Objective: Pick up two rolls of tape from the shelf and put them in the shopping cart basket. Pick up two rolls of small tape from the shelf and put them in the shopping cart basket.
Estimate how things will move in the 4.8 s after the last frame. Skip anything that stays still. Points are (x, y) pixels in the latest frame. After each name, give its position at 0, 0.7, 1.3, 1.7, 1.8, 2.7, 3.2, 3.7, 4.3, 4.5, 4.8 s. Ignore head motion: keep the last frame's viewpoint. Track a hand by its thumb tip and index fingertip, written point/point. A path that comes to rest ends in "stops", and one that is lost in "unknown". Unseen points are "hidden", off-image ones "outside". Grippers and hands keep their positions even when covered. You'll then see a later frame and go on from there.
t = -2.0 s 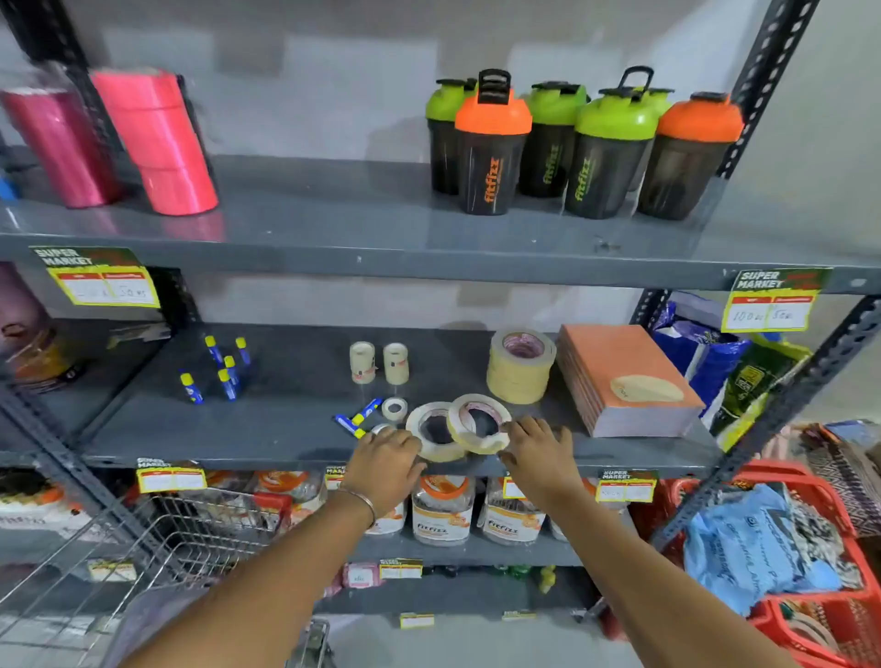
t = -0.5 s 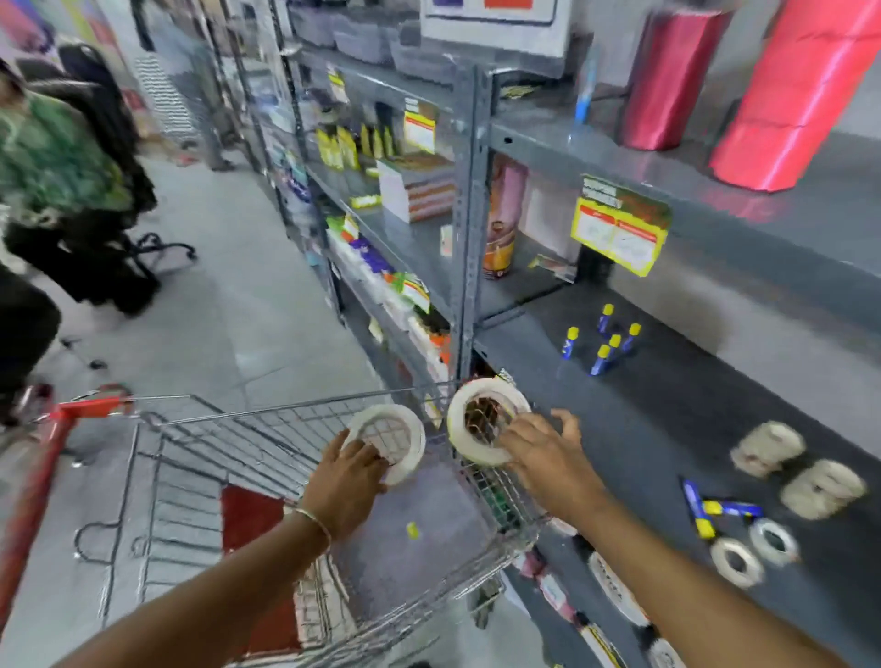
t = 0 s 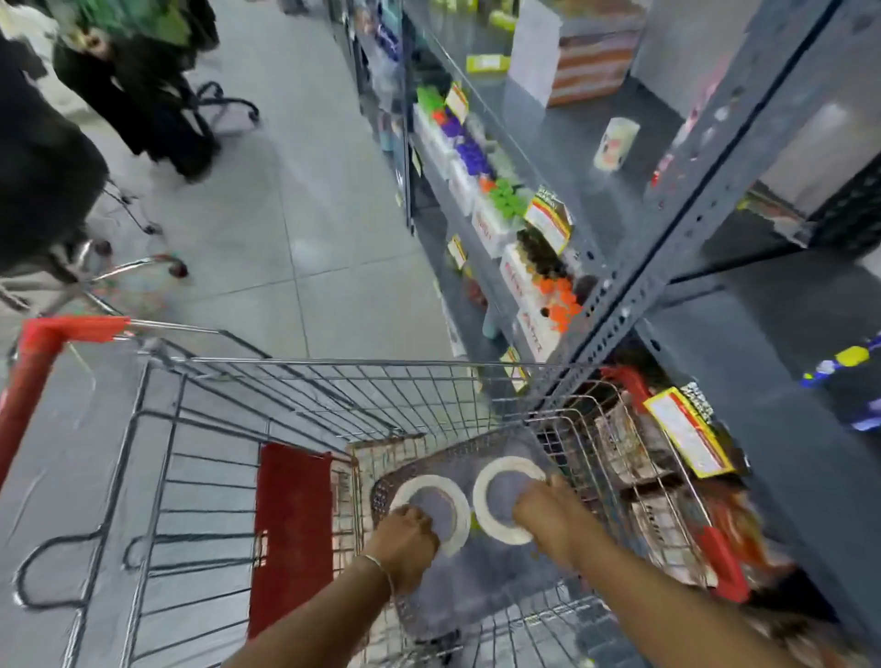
large white tape roll: (431, 514) (432, 556) (436, 565) stops
large white tape roll: (511, 500) (502, 535) stops
small tape roll: outside outside outside outside outside outside (869, 570) (454, 440) (408, 493) (411, 500) (410, 501)
small tape roll: outside outside outside outside outside outside outside (546, 455) (442, 486) (444, 493) (440, 498)
left hand: (410, 560)/(415, 549) (437, 581)/(438, 557) (472, 557)/(477, 506) (823, 572)/(870, 518) outside outside (869, 611)/(860, 553) (460, 471)/(447, 441) (409, 505)/(404, 489) (407, 507)/(405, 500) (405, 508)/(403, 500)
right hand: (540, 523)/(534, 516) (513, 542)/(504, 528) (535, 522)/(531, 492) outside outside outside outside (538, 478)/(537, 432) (441, 502)/(437, 480) (443, 510)/(443, 479) (442, 511)/(439, 487)

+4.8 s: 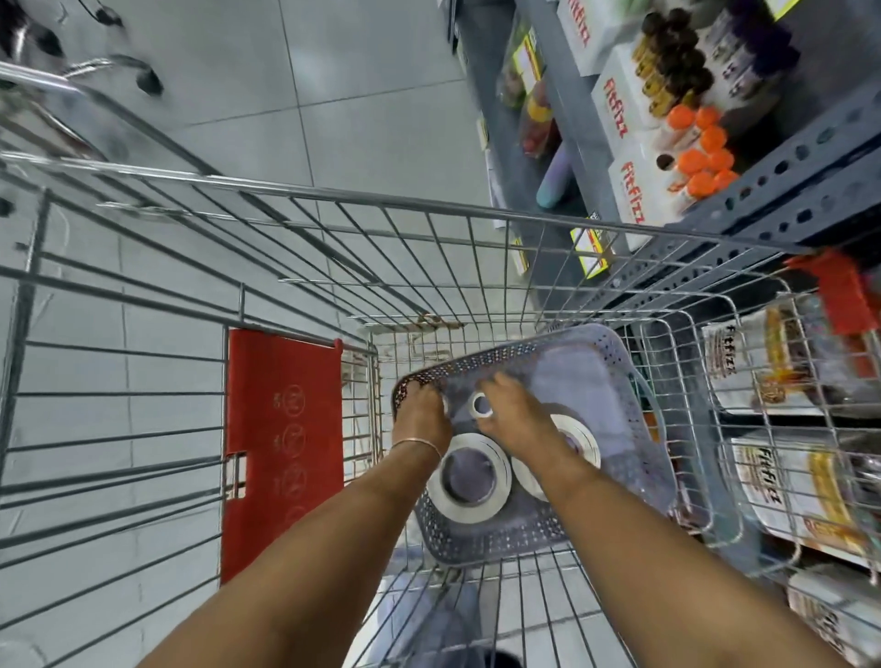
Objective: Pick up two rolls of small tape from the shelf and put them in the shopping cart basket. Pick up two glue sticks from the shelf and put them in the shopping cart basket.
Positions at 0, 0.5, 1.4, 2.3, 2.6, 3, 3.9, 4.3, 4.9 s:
blue glue stick with yellow cap: hidden hidden outside outside outside (570, 372) (510, 391) (479, 398) (479, 398)
blue glue stick with yellow cap: hidden hidden outside outside outside (657, 374) (541, 377) (490, 398) (490, 398)
left hand: (436, 413)/(433, 402) (486, 399)/(477, 367) outside outside outside (617, 374)/(594, 359) (523, 384)/(511, 380) (499, 411)/(492, 402) (501, 508)/(481, 426)
right hand: (482, 420)/(479, 391) (526, 406)/(534, 347) outside outside outside (677, 382)/(692, 381) (543, 383)/(550, 375) (559, 411)/(566, 384) (587, 468)/(538, 412)

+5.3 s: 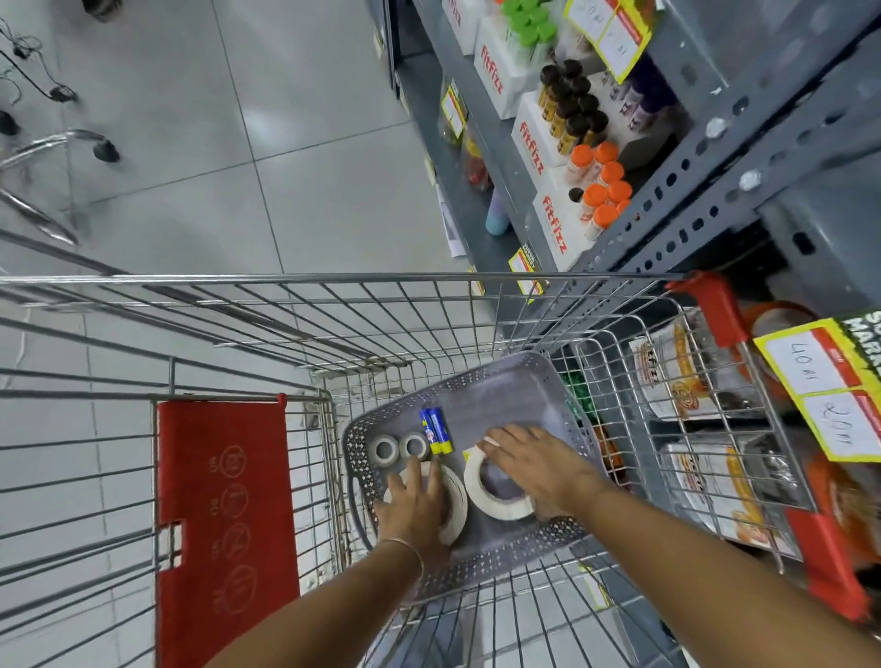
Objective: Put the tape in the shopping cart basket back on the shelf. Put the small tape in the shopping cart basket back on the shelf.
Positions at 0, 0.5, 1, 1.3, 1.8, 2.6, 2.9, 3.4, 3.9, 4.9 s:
large white tape roll: (428, 503) (455, 462) outside hidden hidden hidden hidden hidden hidden hidden
large white tape roll: (500, 481) (573, 455) hidden hidden hidden hidden hidden hidden hidden hidden
left hand: (451, 547)/(433, 456) (478, 538)/(457, 395) outside unknown
right hand: (543, 503)/(485, 433) (609, 524)/(596, 403) unknown

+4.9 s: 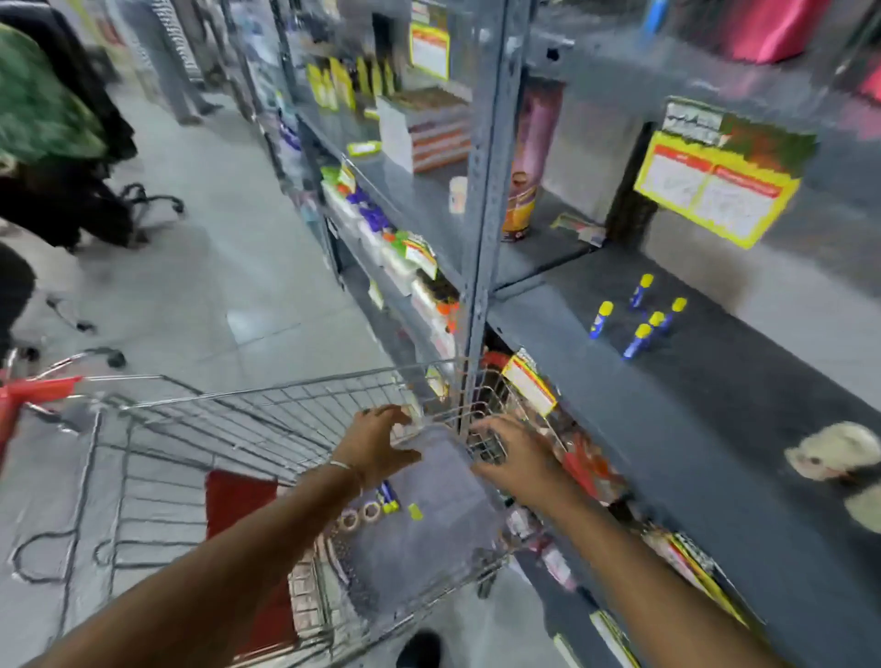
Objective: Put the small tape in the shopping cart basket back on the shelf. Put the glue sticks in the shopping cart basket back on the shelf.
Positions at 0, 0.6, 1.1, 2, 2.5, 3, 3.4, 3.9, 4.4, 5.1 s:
small tape roll: (348, 519) (348, 519) (408, 488) (604, 388) (857, 436) (847, 436) stops
small tape roll: (370, 511) (370, 511) (367, 512) (654, 400) outside outside stops
blue glue stick with yellow cap: (383, 499) (383, 499) (383, 499) (383, 499) (383, 499) (383, 499) (383, 499) (383, 499) (383, 499) (337, 505)
blue glue stick with yellow cap: (391, 496) (391, 496) (391, 496) (391, 496) (391, 496) (391, 496) (391, 496) (391, 496) (391, 496) (351, 516)
left hand: (423, 457)/(405, 430) (335, 521)/(338, 513) (347, 516)/(349, 508) (618, 420)/(610, 378) outside/(870, 404) (880, 463)/(867, 407) (877, 476)/(861, 408) (656, 414)/(646, 361) (372, 454)/(359, 439) (351, 517)/(344, 522)
right hand: (472, 469)/(472, 430) (372, 518)/(367, 509) (370, 513)/(363, 498) (645, 425)/(674, 378) outside outside outside (691, 428)/(710, 377) (423, 441)/(418, 423) (369, 516)/(363, 527)

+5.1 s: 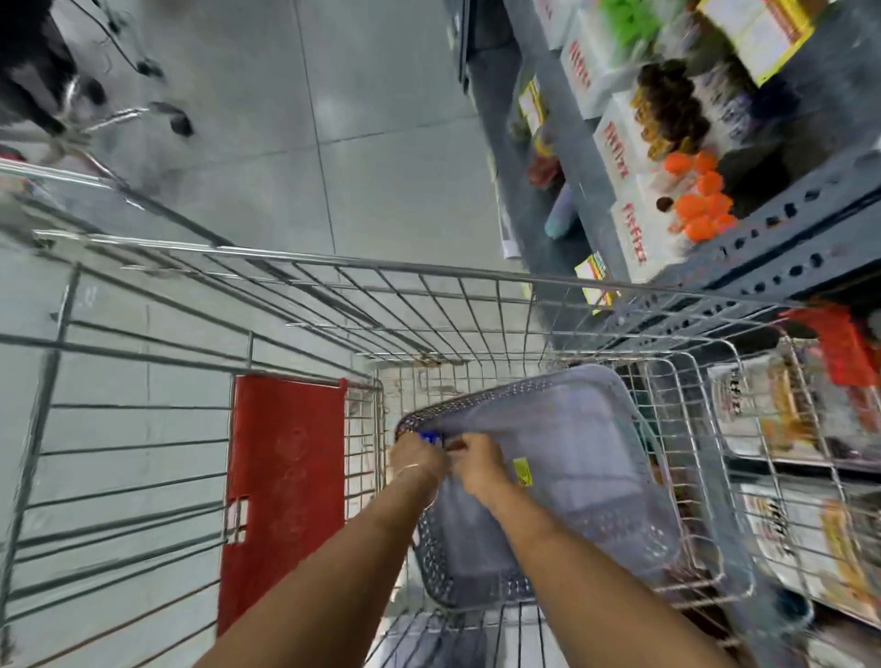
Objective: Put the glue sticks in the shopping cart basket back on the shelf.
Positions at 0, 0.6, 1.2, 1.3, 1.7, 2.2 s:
blue glue stick with yellow cap: (428, 438) (510, 403) hidden hidden outside outside
blue glue stick with yellow cap: (439, 441) (532, 411) hidden hidden hidden hidden
left hand: (443, 453)/(430, 451) (518, 400)/(522, 393) outside outside outside outside
right hand: (464, 452)/(453, 464) (523, 406)/(511, 405) outside outside outside outside

